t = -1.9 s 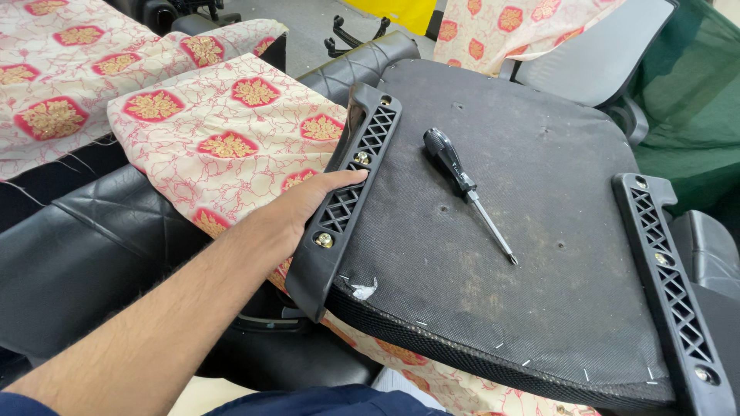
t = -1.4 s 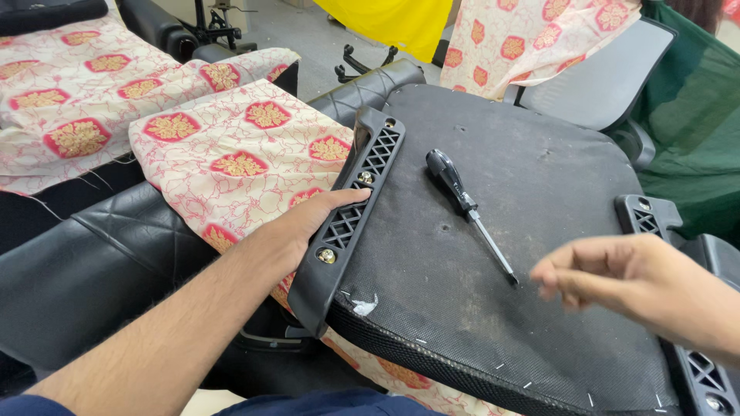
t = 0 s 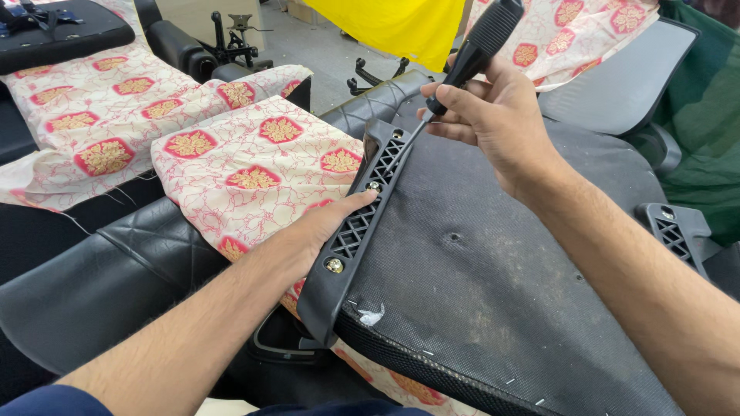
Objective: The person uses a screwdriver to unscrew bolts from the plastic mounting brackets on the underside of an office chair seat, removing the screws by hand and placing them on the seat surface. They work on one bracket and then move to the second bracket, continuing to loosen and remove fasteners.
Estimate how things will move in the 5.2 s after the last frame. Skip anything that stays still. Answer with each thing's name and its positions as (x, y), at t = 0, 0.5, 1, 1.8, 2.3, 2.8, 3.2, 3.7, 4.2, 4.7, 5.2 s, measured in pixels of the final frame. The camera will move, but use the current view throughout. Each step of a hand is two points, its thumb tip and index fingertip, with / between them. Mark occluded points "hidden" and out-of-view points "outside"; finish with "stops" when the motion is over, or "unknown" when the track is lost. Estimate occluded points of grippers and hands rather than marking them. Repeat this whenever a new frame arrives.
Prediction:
black-handled screwdriver: (460, 72) (428, 75) (414, 75) (392, 80) (405, 78) stops
right hand: (443, 90)/(444, 69) (412, 101)/(414, 74) (389, 103)/(389, 96) (374, 109)/(387, 102) (382, 107)/(396, 99) (382, 112)/(396, 102) (391, 112)/(387, 99) (396, 112)/(390, 95) (397, 112)/(392, 96) (399, 111)/(393, 90) (395, 115)/(386, 94)

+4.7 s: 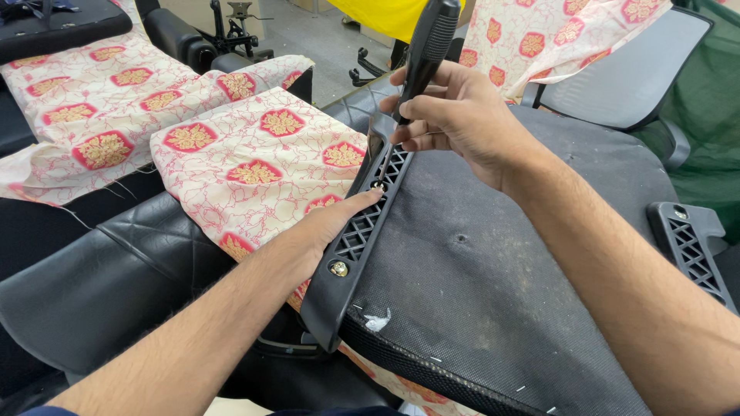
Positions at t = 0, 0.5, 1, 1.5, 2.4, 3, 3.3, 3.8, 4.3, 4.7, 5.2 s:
right hand: (405, 109)/(398, 87) (400, 113)/(391, 91) (401, 114)/(393, 93) (393, 114)/(391, 93) (393, 115)/(393, 97) (397, 111)/(397, 96) (395, 108)/(403, 101) (391, 108)/(402, 103) (397, 109)/(407, 97) (409, 110)/(404, 95) (399, 109)/(397, 87)

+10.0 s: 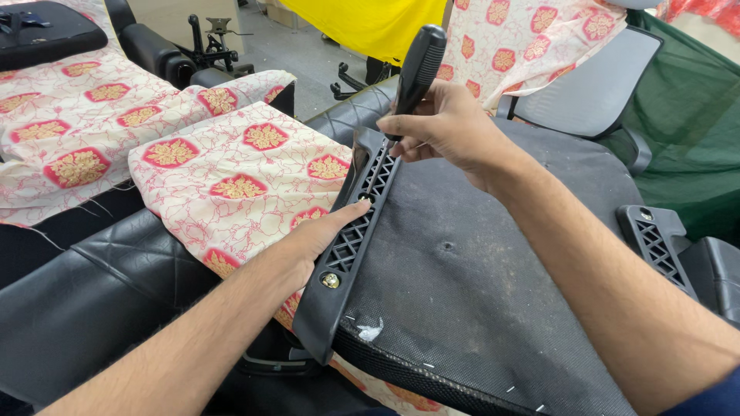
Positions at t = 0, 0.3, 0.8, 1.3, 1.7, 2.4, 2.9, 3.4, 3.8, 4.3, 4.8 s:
right hand: (386, 123)/(392, 114) (380, 130)/(386, 119) (390, 127)/(383, 110) (388, 132)/(384, 113) (378, 135)/(389, 125) (381, 133)/(393, 127) (396, 136)/(388, 122) (382, 136)/(390, 129) (395, 132)/(383, 114) (393, 130)/(384, 120) (386, 131)/(394, 129)

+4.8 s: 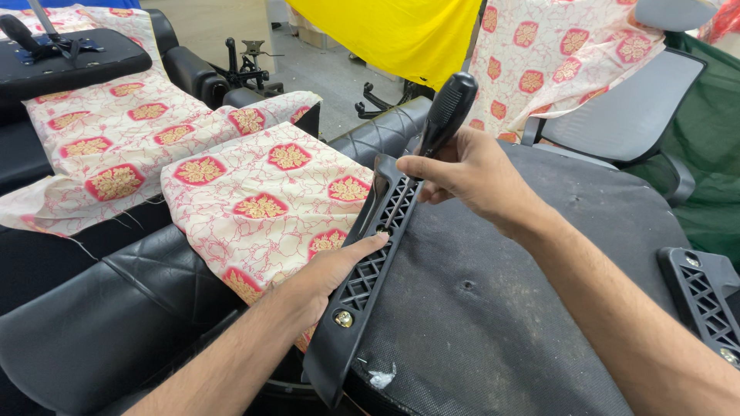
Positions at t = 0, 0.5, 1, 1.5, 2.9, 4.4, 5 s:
black-handled screwdriver: (435, 136) (415, 137) (422, 138) (425, 140) (420, 139) (436, 144) (449, 176)
right hand: (406, 165)/(414, 162) (398, 168)/(407, 158) (410, 167)/(402, 151) (404, 167)/(402, 151) (403, 176)/(404, 160) (404, 168)/(422, 161) (421, 201)/(419, 195)

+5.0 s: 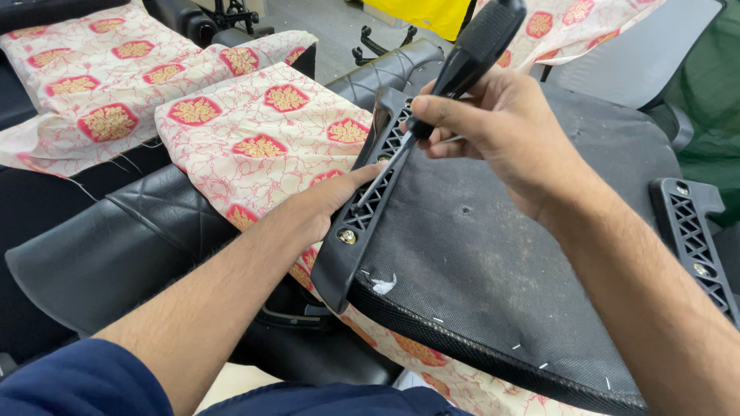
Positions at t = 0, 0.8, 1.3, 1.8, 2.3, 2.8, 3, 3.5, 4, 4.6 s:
black-handled screwdriver: (453, 81) (395, 118) (378, 121) (371, 120) (362, 133) (352, 125) (359, 122) (350, 123) (338, 124) (352, 128)
left hand: (387, 164)/(392, 190) (352, 244)/(340, 231) (349, 243)/(349, 225) (352, 218)/(356, 205) (356, 213)/(352, 202) (353, 223)/(340, 211) (346, 221)/(342, 211) (346, 231)/(341, 215) (340, 243)/(334, 222) (359, 214)/(349, 206)
right hand: (426, 105)/(423, 104) (370, 153)/(371, 134) (347, 160)/(373, 149) (356, 167)/(337, 135) (339, 184)/(333, 161) (341, 175)/(329, 151) (336, 173)/(329, 152) (334, 171)/(328, 155) (329, 177)/(327, 154) (323, 184)/(327, 167)

